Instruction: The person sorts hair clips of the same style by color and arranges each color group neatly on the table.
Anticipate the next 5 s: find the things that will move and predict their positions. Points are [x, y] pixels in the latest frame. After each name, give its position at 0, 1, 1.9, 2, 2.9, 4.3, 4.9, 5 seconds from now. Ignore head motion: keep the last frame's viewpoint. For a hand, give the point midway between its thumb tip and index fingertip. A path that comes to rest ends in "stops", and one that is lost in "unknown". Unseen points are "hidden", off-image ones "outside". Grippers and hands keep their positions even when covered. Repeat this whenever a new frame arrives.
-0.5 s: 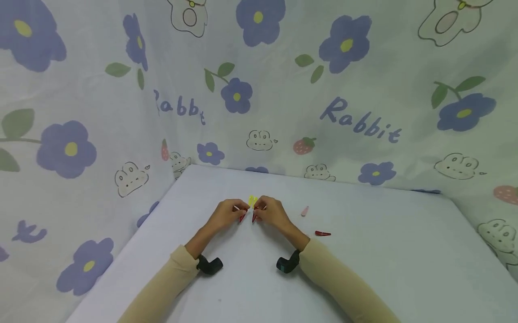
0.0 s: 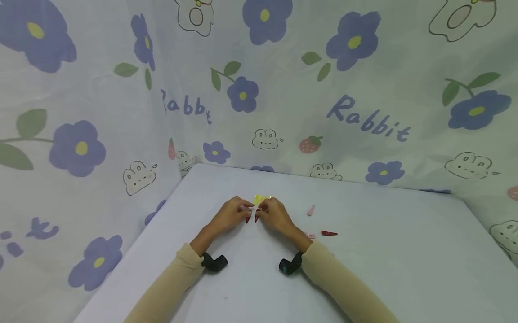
right hand: [253, 213] [252, 216] [252, 214] [252, 215] [252, 215] [288, 210] [317, 224] [318, 227]

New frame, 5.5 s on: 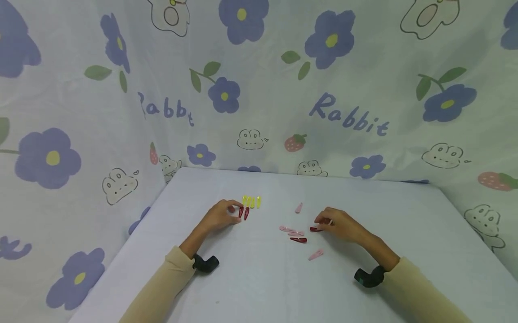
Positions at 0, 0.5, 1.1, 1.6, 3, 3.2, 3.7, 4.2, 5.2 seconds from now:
dark red hair clip: [316, 230] [313, 228] [315, 228] [311, 209] [264, 213] [262, 218] [261, 216] [261, 217] [255, 215]
right hand: [314, 228] [310, 234] [313, 231] [305, 215] [257, 219] [254, 225] [253, 223] [254, 222] [248, 219]

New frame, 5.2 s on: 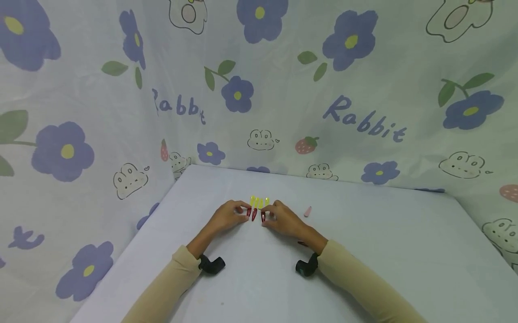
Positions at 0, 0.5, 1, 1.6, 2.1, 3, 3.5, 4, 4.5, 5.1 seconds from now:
right hand: [256, 221] [253, 217] [253, 217] [253, 216] [262, 210] [299, 224] [316, 240] [310, 248] [309, 249] [311, 243]

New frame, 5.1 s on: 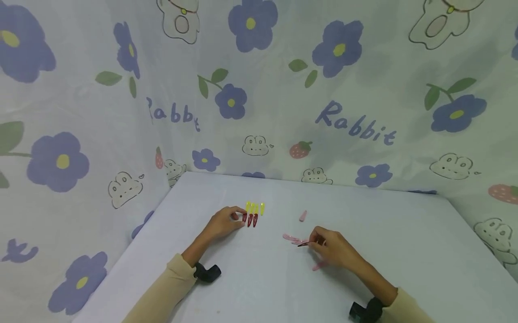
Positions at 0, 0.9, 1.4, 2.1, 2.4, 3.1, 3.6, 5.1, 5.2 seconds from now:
dark red hair clip: [304, 244] [297, 218] [288, 213] [275, 215] [272, 216] [262, 217] stops
right hand: [307, 248] [288, 215] [281, 213] [269, 219] [265, 220] [254, 223] stops

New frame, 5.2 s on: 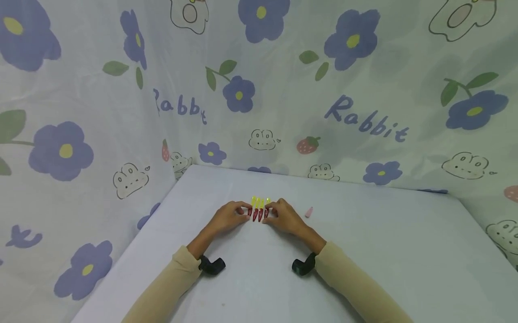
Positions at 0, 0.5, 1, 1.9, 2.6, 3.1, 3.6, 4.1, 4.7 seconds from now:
pink hair clip: [296, 234] [296, 234] [296, 234] [296, 234] [296, 234] [298, 234] [298, 234] [297, 234] [279, 224]
left hand: [245, 214] [245, 213] [245, 214] [244, 211] [266, 220] [284, 231] [287, 234] [285, 234] [272, 221]
right hand: [259, 217] [259, 216] [259, 215] [289, 213] [327, 241] [333, 263] [326, 264] [327, 263] [327, 257]

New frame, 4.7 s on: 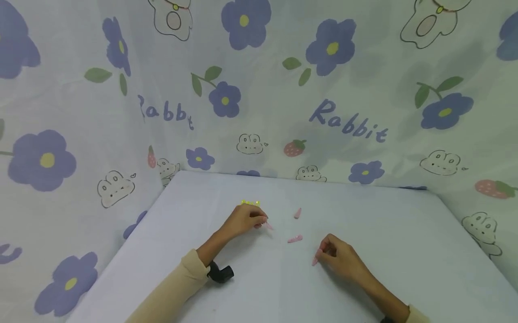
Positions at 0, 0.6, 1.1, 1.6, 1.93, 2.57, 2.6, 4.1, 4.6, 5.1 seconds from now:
pink hair clip: [269, 226] [242, 222] [236, 220] [234, 227] stops
pink hair clip: [316, 258] [310, 250] [299, 244] [277, 233] [267, 231] [250, 233] [250, 233] [245, 231] stops
left hand: [262, 223] [241, 219] [233, 218] [229, 226] [230, 225] [231, 227] stops
right hand: [316, 256] [304, 245] [292, 240] [269, 233] [260, 228] [244, 235] [243, 235] [238, 236] stops

